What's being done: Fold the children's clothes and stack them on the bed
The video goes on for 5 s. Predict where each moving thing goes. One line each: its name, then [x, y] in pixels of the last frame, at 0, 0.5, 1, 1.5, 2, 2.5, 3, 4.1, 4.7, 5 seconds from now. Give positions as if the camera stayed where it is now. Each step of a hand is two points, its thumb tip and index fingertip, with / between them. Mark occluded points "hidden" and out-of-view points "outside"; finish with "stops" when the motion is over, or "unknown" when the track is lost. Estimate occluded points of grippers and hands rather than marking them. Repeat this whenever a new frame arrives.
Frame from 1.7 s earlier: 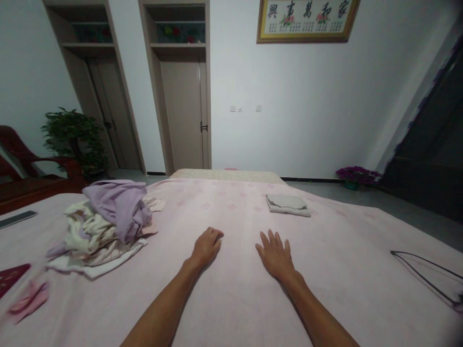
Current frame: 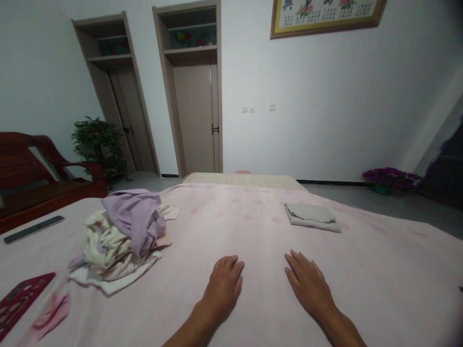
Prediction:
lilac long-sleeved child's shirt: [137, 217] [137, 217] [137, 217] [165, 205] [231, 248] [226, 244] [219, 239] [260, 259] [253, 275] [254, 274]
left hand: [238, 279]/[245, 265] [236, 277]/[244, 267] [159, 233]/[145, 221] [187, 207]/[183, 200] [226, 270]/[228, 272] [219, 235]/[221, 233] [205, 214]/[205, 211] [208, 197]/[203, 200] [223, 225]/[225, 218] [238, 242]/[237, 232]
right hand: [289, 271]/[286, 258] [289, 270]/[287, 257] [289, 269]/[286, 257] [289, 270]/[285, 258] [293, 269]/[284, 252] [260, 242]/[255, 224] [262, 215]/[257, 214] [305, 194]/[309, 202] [300, 223]/[297, 221] [327, 251]/[322, 236]

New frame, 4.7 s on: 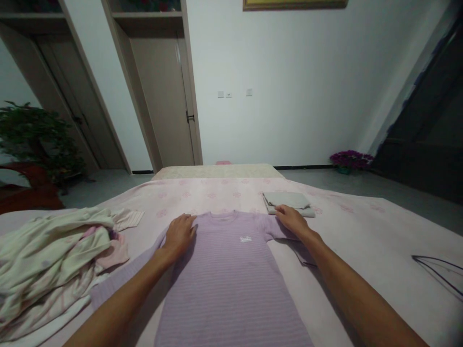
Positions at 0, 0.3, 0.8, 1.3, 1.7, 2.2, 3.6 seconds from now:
left hand: [193, 226]/[196, 217] [212, 243]/[211, 231] [212, 244]/[212, 231] [212, 243]/[212, 232] [212, 244]/[212, 231] [212, 244]/[211, 231] [181, 232]/[189, 224]
right hand: [277, 212]/[274, 211] [303, 239]/[298, 223] [329, 224]/[321, 219] [304, 228]/[297, 220] [281, 233]/[284, 222] [317, 223]/[318, 224] [266, 238]/[268, 225]

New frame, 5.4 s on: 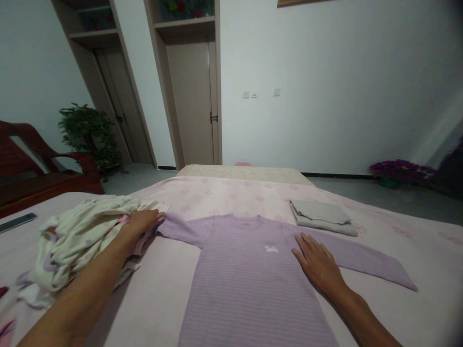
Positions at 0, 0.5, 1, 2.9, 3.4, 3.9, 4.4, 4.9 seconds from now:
right hand: [296, 252]/[296, 239] [298, 252]/[297, 240] [297, 252]/[296, 239] [265, 233]/[264, 224] stops

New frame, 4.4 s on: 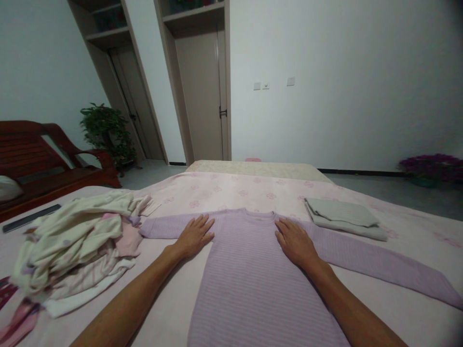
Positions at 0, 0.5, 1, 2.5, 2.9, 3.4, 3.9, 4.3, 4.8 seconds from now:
left hand: [211, 235]/[213, 221] [158, 226]/[159, 222] [159, 222]/[154, 221] [216, 318]/[225, 287] outside outside outside outside outside
right hand: [278, 232]/[276, 223] [279, 232]/[277, 223] [279, 232]/[276, 223] [310, 291]/[302, 266] outside outside outside outside outside

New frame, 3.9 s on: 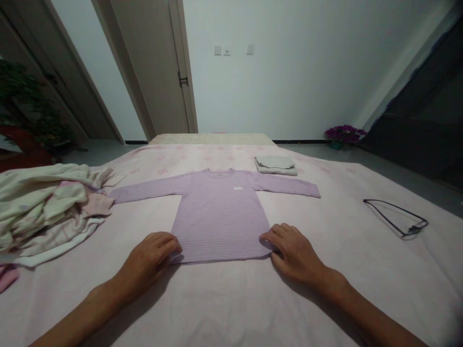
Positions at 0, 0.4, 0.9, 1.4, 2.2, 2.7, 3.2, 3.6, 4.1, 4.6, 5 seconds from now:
left hand: [170, 251]/[180, 255] [208, 250]/[209, 256] [207, 254]/[209, 259] [215, 259]/[221, 259] [222, 258]/[224, 257] [239, 243]/[251, 226] stops
right hand: [279, 253]/[264, 244] [271, 243]/[260, 245] [270, 251]/[263, 255] [234, 246]/[221, 229] [226, 199]/[225, 188] [230, 183]/[232, 175] [250, 180]/[252, 174] [257, 182]/[259, 176] [295, 183]/[299, 179] [309, 180]/[310, 182] [278, 185]/[283, 178]

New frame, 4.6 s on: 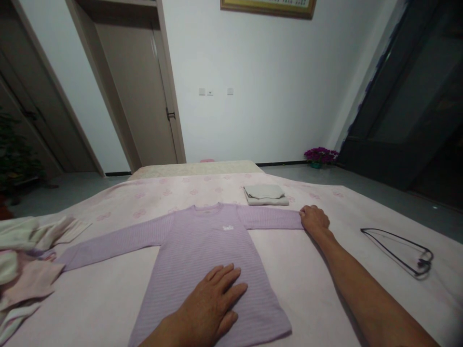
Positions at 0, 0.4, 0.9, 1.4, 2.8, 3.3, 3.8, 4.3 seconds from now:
left hand: [229, 317]/[248, 290] [229, 319]/[247, 290] [236, 320]/[247, 290] [218, 276]/[227, 258] [135, 232]/[134, 221] [194, 249]/[191, 233] [191, 253]/[191, 236] [191, 253]/[191, 237]
right hand: [302, 211]/[302, 212] [271, 219]/[275, 210] [223, 226]/[228, 212] [223, 224]/[229, 214] stops

